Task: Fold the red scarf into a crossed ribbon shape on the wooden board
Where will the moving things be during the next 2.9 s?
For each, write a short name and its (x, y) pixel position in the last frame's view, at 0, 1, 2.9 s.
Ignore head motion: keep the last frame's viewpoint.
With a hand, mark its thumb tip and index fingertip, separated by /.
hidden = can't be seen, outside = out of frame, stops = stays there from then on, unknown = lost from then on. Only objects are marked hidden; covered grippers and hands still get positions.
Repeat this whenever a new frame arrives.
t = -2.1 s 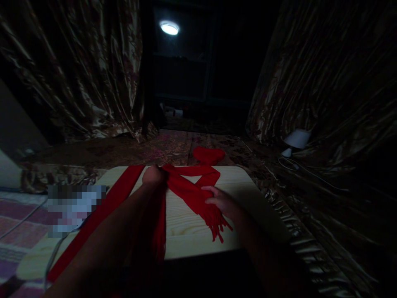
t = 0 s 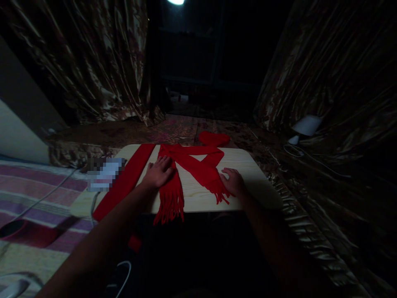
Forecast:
left hand: (172, 167)/(170, 157) (177, 170)/(174, 159) (172, 155)/(168, 153)
right hand: (222, 174)/(221, 171) (221, 170)/(221, 169) (194, 178)/(197, 172)

